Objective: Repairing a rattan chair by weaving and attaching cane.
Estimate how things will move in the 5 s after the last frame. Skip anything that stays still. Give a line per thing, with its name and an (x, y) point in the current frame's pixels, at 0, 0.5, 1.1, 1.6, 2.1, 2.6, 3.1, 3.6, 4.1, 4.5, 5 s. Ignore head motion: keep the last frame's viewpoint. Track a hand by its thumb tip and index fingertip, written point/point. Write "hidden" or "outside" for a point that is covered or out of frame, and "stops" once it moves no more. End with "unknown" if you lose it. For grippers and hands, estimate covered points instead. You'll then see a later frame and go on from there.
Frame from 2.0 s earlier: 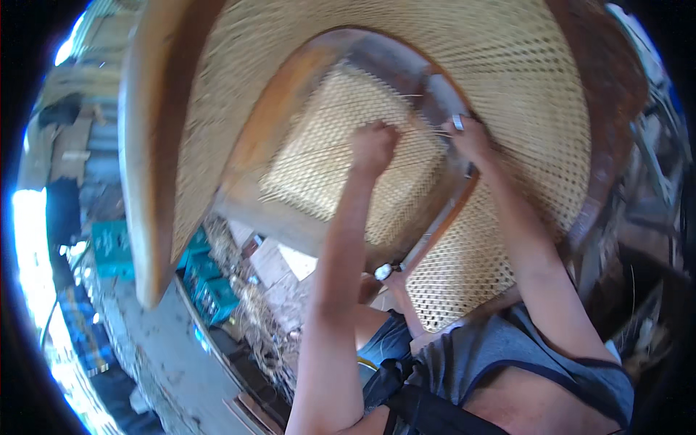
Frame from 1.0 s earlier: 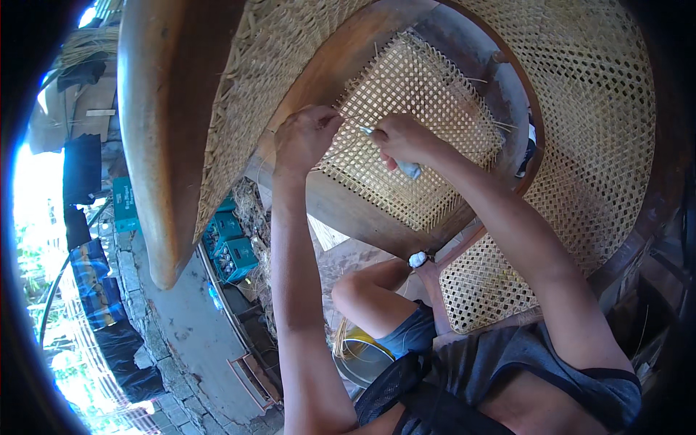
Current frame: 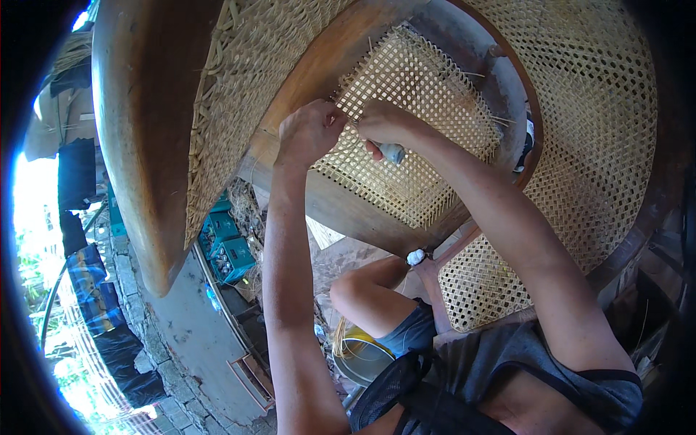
metal weaving tool with pale blue handle: (381, 142) (422, 148) (392, 147) (383, 143) (392, 143) (452, 154) (392, 146) (388, 143) (395, 145) (452, 148) (389, 123)
thin cane strand: (348, 122) (360, 123) (352, 122) (351, 116) (356, 120) (402, 119) (365, 118) (361, 115) (364, 118) (396, 120) (350, 123)
left hand: (342, 118)/(335, 114) (313, 116)/(314, 107) (343, 117)/(338, 117) (343, 113)/(337, 110) (351, 122)/(349, 115) (379, 110)/(376, 103) (358, 110)/(352, 111) (357, 109)/(350, 109) (363, 118)/(358, 114) (357, 122)/(355, 113) (343, 128)/(337, 120)
right hand: (364, 133)/(370, 144) (392, 124)/(408, 140) (374, 129)/(385, 145) (370, 132)/(374, 139) (375, 132)/(377, 139) (419, 120)/(445, 131) (382, 131)/(387, 133) (376, 128)/(383, 135) (371, 131)/(379, 141) (430, 125)/(441, 131) (370, 136)/(369, 129)

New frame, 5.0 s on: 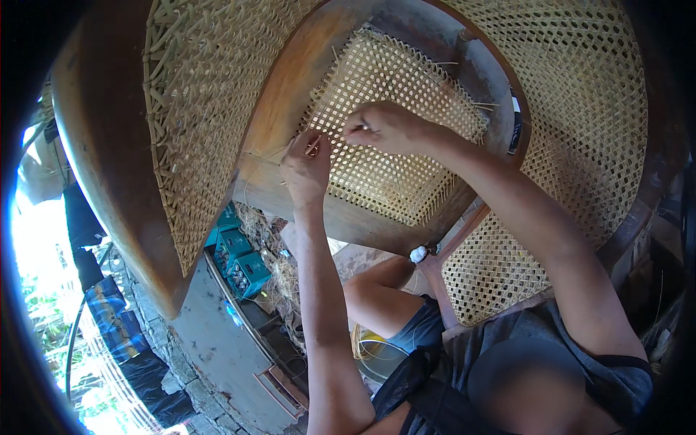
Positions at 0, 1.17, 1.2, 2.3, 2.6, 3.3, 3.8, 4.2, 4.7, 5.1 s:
metal weaving tool with pale blue handle: (368, 127) (527, 112) (528, 110) (383, 144) (385, 139) (411, 138) (430, 138) (401, 146) (395, 142) (444, 141)
thin cane strand: (331, 134) (464, 100) (467, 91) (346, 119) (353, 125) (343, 129) (379, 109) (364, 122) (367, 120) (390, 122)
left hand: (325, 139)/(318, 132) (419, 102)/(413, 99) (444, 99)/(438, 99) (335, 118)/(328, 118) (342, 122)/(334, 121) (311, 119)/(316, 115) (369, 111)/(365, 113) (352, 120)/(349, 120) (355, 119)/(352, 119) (357, 126)/(358, 121)
right hand: (351, 144)/(350, 136) (481, 83)/(482, 83) (489, 74)/(487, 75) (368, 134)/(377, 142) (373, 130)/(379, 144) (376, 123)/(389, 130) (391, 110)/(408, 121) (384, 129)/(392, 141) (380, 129)/(387, 140) (417, 123)/(427, 135)

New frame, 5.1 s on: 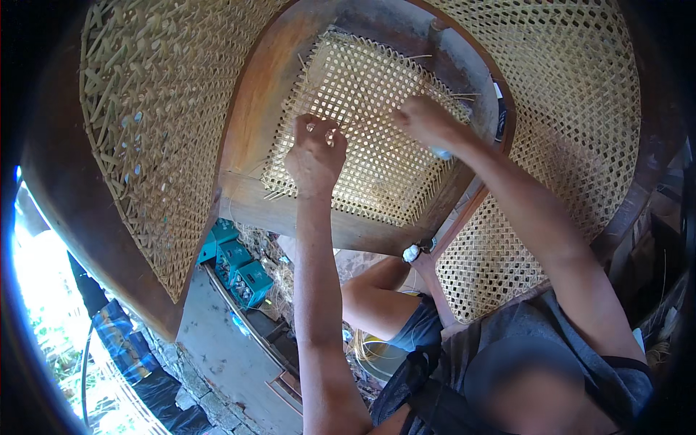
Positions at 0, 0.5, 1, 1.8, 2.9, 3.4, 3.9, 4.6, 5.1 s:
metal weaving tool with pale blue handle: (425, 137) (400, 134) (378, 142) (381, 142) (426, 129) hidden hidden (393, 139) (385, 139)
thin cane strand: (368, 124) (361, 113) (348, 123) (348, 128) (360, 126) (374, 115) (430, 101) (355, 119) (350, 119)
left hand: (334, 132)/(334, 127) (353, 116)/(351, 112) (341, 121)/(337, 123) (334, 121)/(333, 121) (336, 140)/(324, 136) (323, 137)/(323, 134) (408, 104)/(406, 95) (348, 122)/(340, 121) (342, 118)/(334, 119)
right hand: (396, 121)/(407, 132) (372, 116)/(390, 130) (363, 133)/(368, 135) (368, 134)/(376, 143) (388, 125)/(386, 124) (417, 108)/(417, 103) (449, 103)/(452, 92) (376, 128)/(388, 141) (373, 129)/(379, 140)

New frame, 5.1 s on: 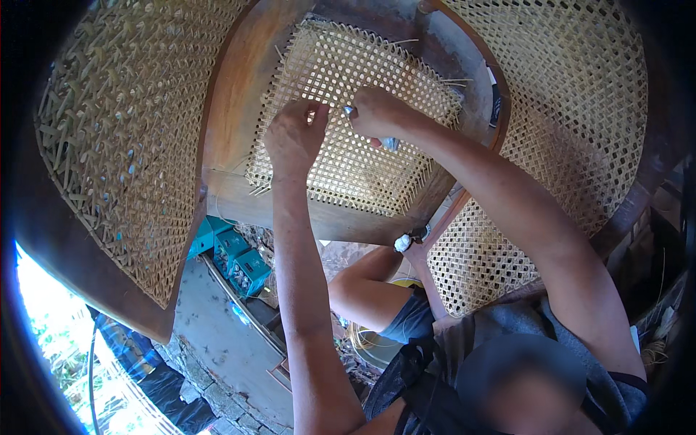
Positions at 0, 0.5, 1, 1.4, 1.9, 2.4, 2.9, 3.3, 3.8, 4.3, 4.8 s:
metal weaving tool with pale blue handle: (371, 128) (375, 123) (381, 120) (383, 125) (390, 127) (396, 129) (379, 124) (385, 121) (381, 112) (376, 103) (423, 93)
thin cane strand: (334, 109) (341, 109) (342, 107) (347, 108) (372, 103) (355, 104) (348, 108) (353, 105) (379, 103) (349, 113) (378, 98)
left hand: (325, 108)/(317, 110) (330, 104)/(322, 104) (331, 105)/(328, 105) (339, 108)/(331, 107) (333, 104)/(331, 100) (344, 102)/(338, 103) (339, 104)/(335, 106) (343, 103)/(338, 103) (347, 111)/(347, 106) (340, 122)/(335, 113) (336, 113)/(335, 111)
right hand: (359, 119)/(366, 129) (357, 118)/(371, 130) (364, 118)/(373, 126) (354, 114)/(371, 133) (400, 90)/(423, 108) (370, 113)/(384, 128) (365, 116)/(372, 125) (369, 116)/(373, 127) (401, 97)/(419, 107) (357, 126)/(352, 112) (419, 95)/(419, 88)

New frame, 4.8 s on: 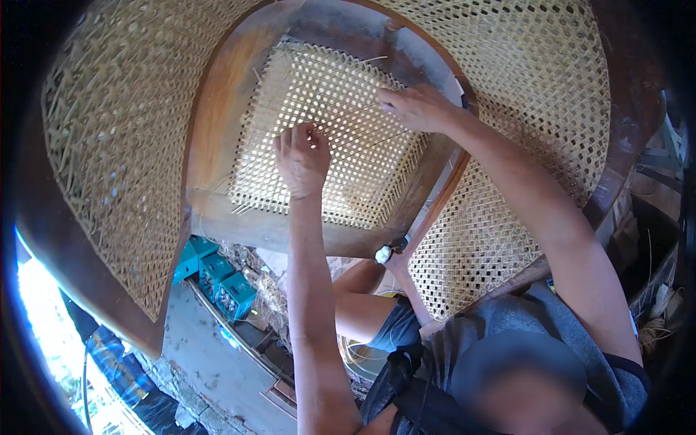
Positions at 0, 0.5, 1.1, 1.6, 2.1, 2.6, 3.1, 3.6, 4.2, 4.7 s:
metal weaving tool with pale blue handle: (394, 108) (439, 90) (371, 141) (368, 135) (375, 136) (382, 137) (373, 131) hidden hidden hidden
thin cane strand: (351, 115) (394, 89) (331, 121) (337, 121) (373, 110) (346, 118) (340, 117) (347, 117) (324, 128) (356, 107)
left hand: (311, 131)/(310, 130) (383, 98)/(386, 92) (322, 119)/(316, 118) (327, 120)/(322, 122) (349, 116)/(346, 106) (331, 116)/(327, 114) (332, 114)/(326, 115) (336, 121)/(338, 116) (328, 131)/(324, 126) (326, 132)/(326, 129)
right hand: (390, 110)/(390, 103) (395, 84)/(393, 80) (357, 129)/(363, 142) (351, 126)/(361, 139) (394, 99)/(418, 110) (369, 130)/(374, 135) (362, 129)/(365, 136) (353, 115)/(381, 128) (331, 132)/(336, 124) (387, 105)/(388, 94)

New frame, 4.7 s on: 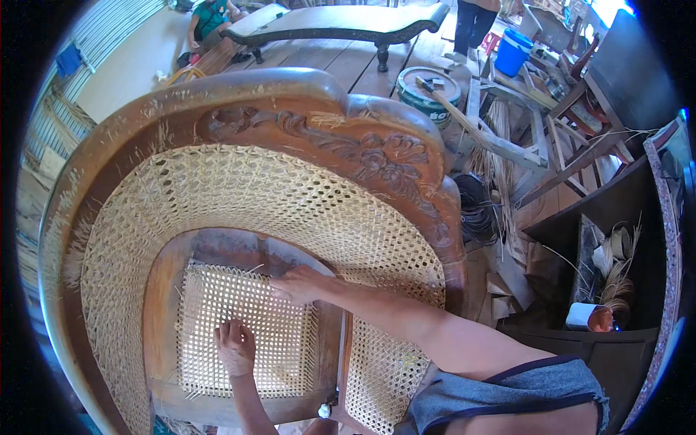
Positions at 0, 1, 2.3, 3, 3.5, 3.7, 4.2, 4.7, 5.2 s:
metal weaving tool with pale blue handle: hidden (298, 303) (285, 309) (321, 276) (297, 300) (289, 306) (289, 305) (304, 296) (316, 275)
thin cane strand: (256, 304) (256, 298) (261, 306) (288, 283) (261, 290) (261, 301) (263, 302) (271, 297) (287, 281)
left hand: (240, 328)/(239, 326) (247, 301)/(242, 300) (250, 307)/(249, 307) (259, 306)/(258, 302) (253, 292)/(250, 296) (253, 300)/(248, 300) (256, 299)/(252, 303) (260, 308)/(260, 305) (273, 295)/(271, 289)
right hand: (278, 296)/(277, 287) (281, 301)/(290, 306) (272, 311)/(280, 322) (304, 270)/(316, 275) (275, 300)/(286, 300) (285, 307)/(287, 308) (282, 312)/(283, 314) (277, 297)/(285, 298) (299, 276)/(304, 271)

